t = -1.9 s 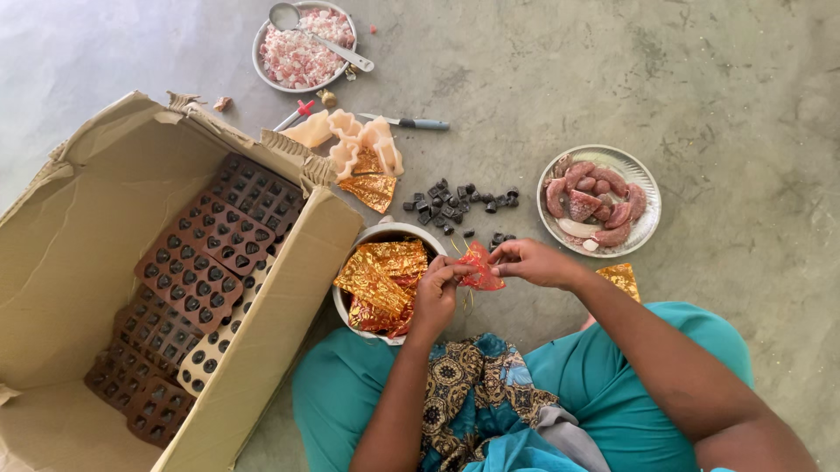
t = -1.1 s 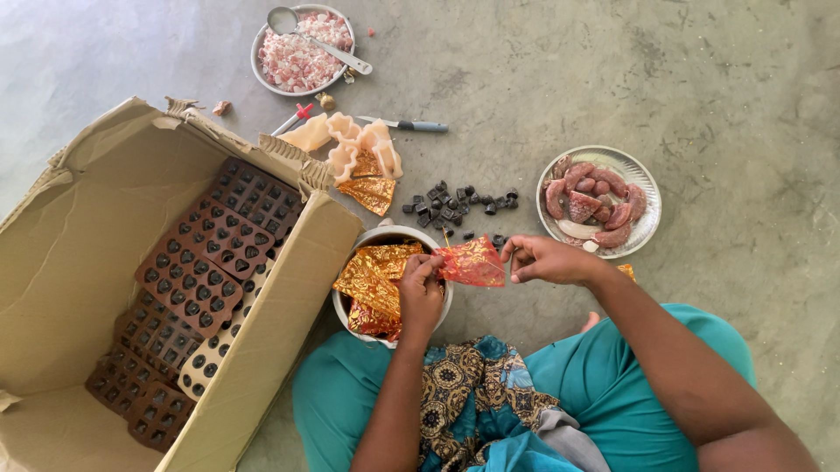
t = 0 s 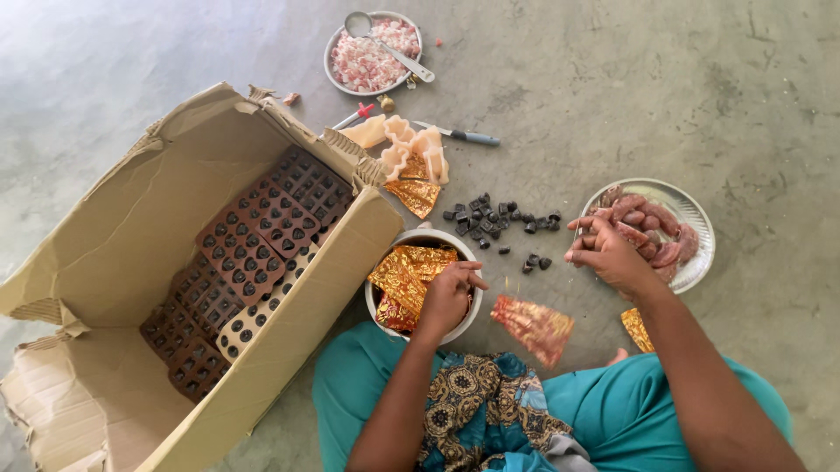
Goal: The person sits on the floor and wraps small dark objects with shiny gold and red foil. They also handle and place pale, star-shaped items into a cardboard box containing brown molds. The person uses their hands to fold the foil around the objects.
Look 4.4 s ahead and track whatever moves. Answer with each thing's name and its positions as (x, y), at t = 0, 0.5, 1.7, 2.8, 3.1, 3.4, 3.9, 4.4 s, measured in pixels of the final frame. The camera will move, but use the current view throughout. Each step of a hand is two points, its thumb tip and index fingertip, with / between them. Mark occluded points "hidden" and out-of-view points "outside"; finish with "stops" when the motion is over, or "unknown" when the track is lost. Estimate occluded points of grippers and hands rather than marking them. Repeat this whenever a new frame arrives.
pale figure-shaped silicone mold: (429, 153) (423, 149) (523, 276) (514, 244) (491, 167) (480, 168) stops
pale figure-shaped silicone mold: (395, 160) (395, 160) (395, 160) (395, 160) (395, 160) (391, 158) (443, 162) (531, 266)
thin needle-like stick: hidden hidden (547, 276) (596, 233) (602, 225) (595, 228) (590, 233) (584, 281)
gold foil pouch: (416, 197) (416, 197) (416, 197) (416, 197) (416, 197) (416, 197) (445, 207) (452, 229)
left hand: (465, 283)/(483, 283) (429, 170)/(418, 166) (482, 277)/(489, 264) (488, 242)/(487, 238) (465, 170)/(455, 160) (405, 170)/(387, 161) (427, 162)/(430, 159) (489, 256)/(505, 243)
right hand: (571, 256)/(569, 231) (564, 244)/(561, 245) (550, 279)/(550, 274) (602, 231)/(599, 228) (607, 222)/(603, 222) (601, 224)/(598, 222) (596, 232)/(593, 228) (591, 291)/(597, 280)

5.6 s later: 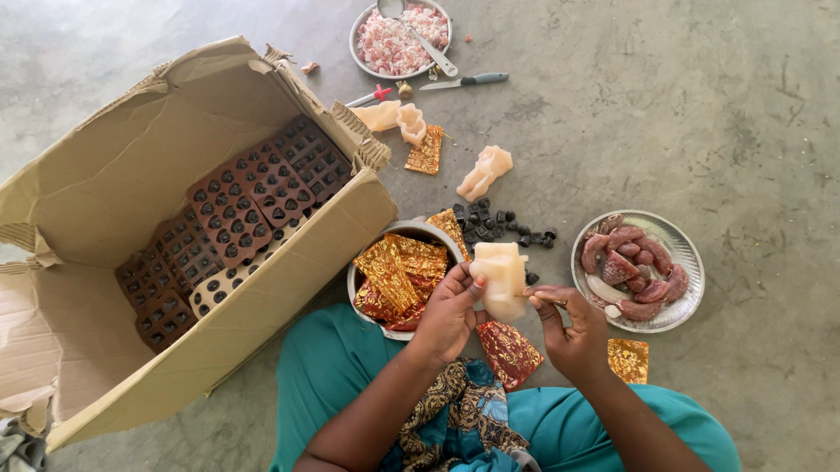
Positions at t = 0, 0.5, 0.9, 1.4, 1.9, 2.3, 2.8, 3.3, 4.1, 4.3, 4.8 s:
pale figure-shaped silicone mold: (499, 279) (497, 278) (493, 277) (493, 276) (524, 294) (526, 287) (516, 289) (474, 307) (188, 258) (182, 251) (183, 251)
left hand: (478, 275)/(489, 269) (477, 275)/(486, 267) (473, 272)/(481, 263) (477, 277)/(483, 270) (515, 321)/(529, 314) (527, 334)/(494, 284) (507, 319)/(521, 299) (456, 324)/(457, 295) (180, 243)/(174, 246) (165, 240)/(160, 243) (165, 175)/(147, 173)
right hand: (534, 300)/(540, 296) (532, 301)/(538, 294) (535, 303)/(540, 301) (516, 304)/(523, 301) (528, 327)/(534, 265) (534, 318)/(540, 265) (549, 269)/(535, 269) (506, 285)/(490, 298) (520, 245)/(529, 242) (517, 249)/(526, 246) (522, 251)/(520, 243)

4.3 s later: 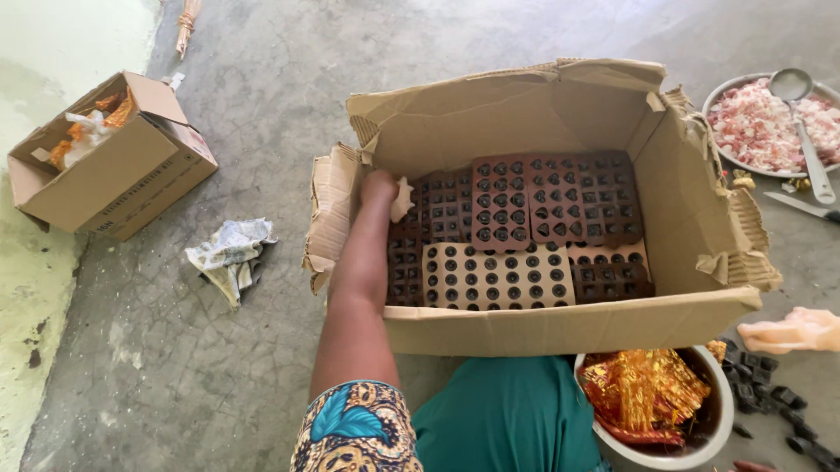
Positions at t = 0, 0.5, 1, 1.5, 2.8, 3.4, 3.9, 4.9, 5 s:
pale figure-shaped silicone mold: (794, 332) (794, 332) (794, 332) (794, 332) (796, 365) outside outside outside outside
pale figure-shaped silicone mold: (400, 199) (399, 199) (398, 198) (389, 206) (400, 229) stops
left hand: (394, 182)/(388, 180) (450, 146)/(436, 134) (409, 196)/(394, 194) (400, 198)/(386, 196) (764, 376)/(762, 340) (827, 471)/outside (791, 400)/(792, 397) (663, 227)/(682, 208) (667, 224)/(675, 214)
right hand: (715, 440)/(724, 441) (733, 459)/(729, 441) (734, 454)/(748, 453) (723, 440)/(742, 444) outside outside outside outside outside

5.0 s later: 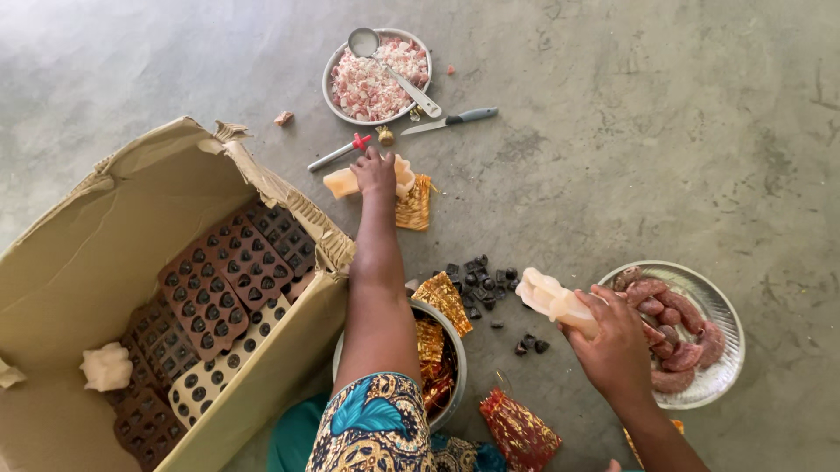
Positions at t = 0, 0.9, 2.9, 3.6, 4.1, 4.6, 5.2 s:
pale figure-shaped silicone mold: (555, 300) (568, 304) (78, 403) stops
long pale silicone mold: (345, 181) (368, 222) hidden outside outside (208, 305) (201, 290)
blocky pale silicone mold: (402, 177) (398, 195) hidden outside (438, 461) (536, 347) (516, 330)
left hand: (386, 167)/(387, 155) (401, 190)/(395, 183) (585, 453)/(585, 442) (412, 397)/(416, 387) (204, 393)/(174, 381) (204, 270)/(185, 255) (270, 290)/(257, 270)
right hand: (564, 325)/(581, 292) (559, 316)/(582, 279) (247, 287)/(279, 259) outside/(443, 388) (508, 395)/(510, 353) (560, 319)/(552, 297) (547, 310)/(544, 290)

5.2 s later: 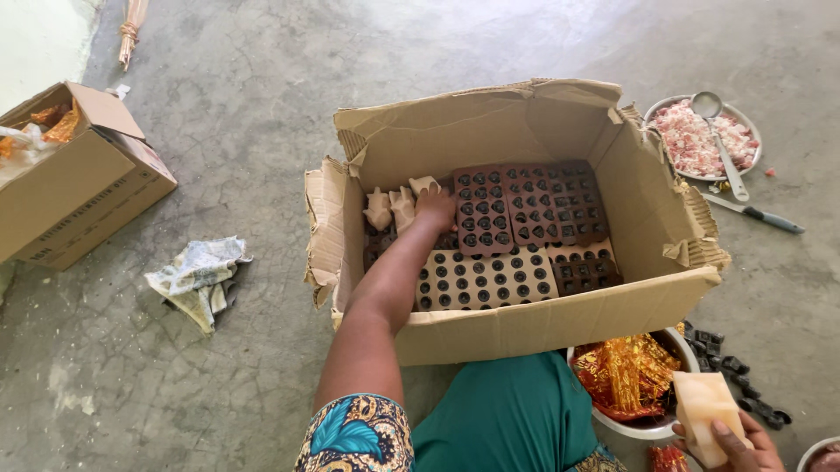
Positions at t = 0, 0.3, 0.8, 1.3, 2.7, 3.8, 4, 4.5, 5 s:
long pale silicone mold: (425, 191) (419, 191) (431, 197) (439, 204) stops
blocky pale silicone mold: (709, 416) (715, 422) (715, 422) (649, 335) (447, 230) (451, 249) stops
left hand: (452, 227)/(451, 205) (444, 208)/(445, 204) (437, 203)/(440, 200) (538, 256)/(566, 191) (440, 242)/(432, 223) (573, 296)/(577, 263) (655, 426)/(661, 397) (555, 304)/(552, 297) (564, 286)/(558, 283)
right hand: (720, 418)/(712, 399) (724, 421)/(711, 402) (723, 421)/(711, 402) (648, 360)/(669, 319) (531, 316)/(562, 275) (723, 441)/(760, 415) outside/(727, 468) (709, 471)/(718, 449) (682, 461)/(694, 444)

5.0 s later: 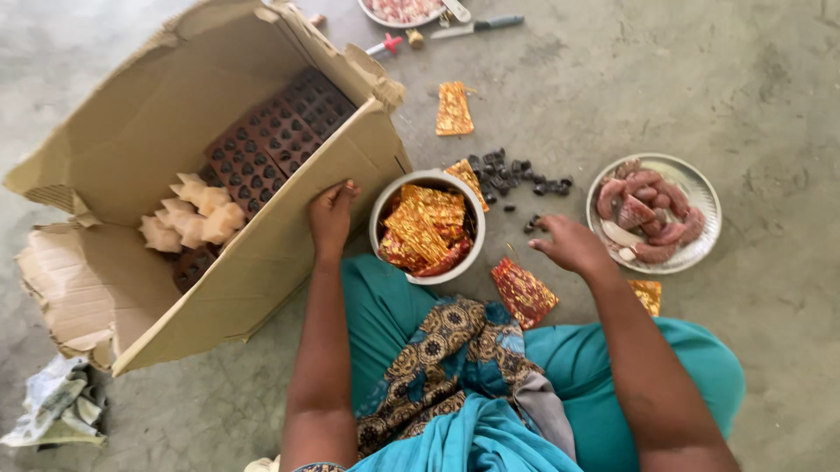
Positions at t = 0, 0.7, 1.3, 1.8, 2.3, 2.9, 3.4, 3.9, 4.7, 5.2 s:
red and gold foil pouch: (524, 291) (528, 305) (516, 303) (515, 291) (513, 288) (512, 289) (516, 276) (507, 266) stops
handful of small dark pieces: (533, 224) (533, 224) (533, 224) (540, 226) (533, 225) (539, 233) (551, 237) (525, 263) (524, 265) hidden
left hand: (352, 186)/(355, 185) (503, 264)/(507, 259) (518, 279)/(518, 264) (517, 281)/(521, 264) (518, 280)/(521, 262) (518, 278)/(521, 259) (517, 272)/(517, 250) (515, 260)/(505, 239) stops
right hand: (531, 248)/(540, 228) (517, 278)/(515, 277) (523, 286)/(522, 284) (547, 233)/(557, 219) (547, 233)/(536, 220) (547, 251)/(536, 232) (555, 237)/(556, 224) (521, 268)/(518, 252) (524, 279)/(525, 256) (526, 269)/(535, 258)

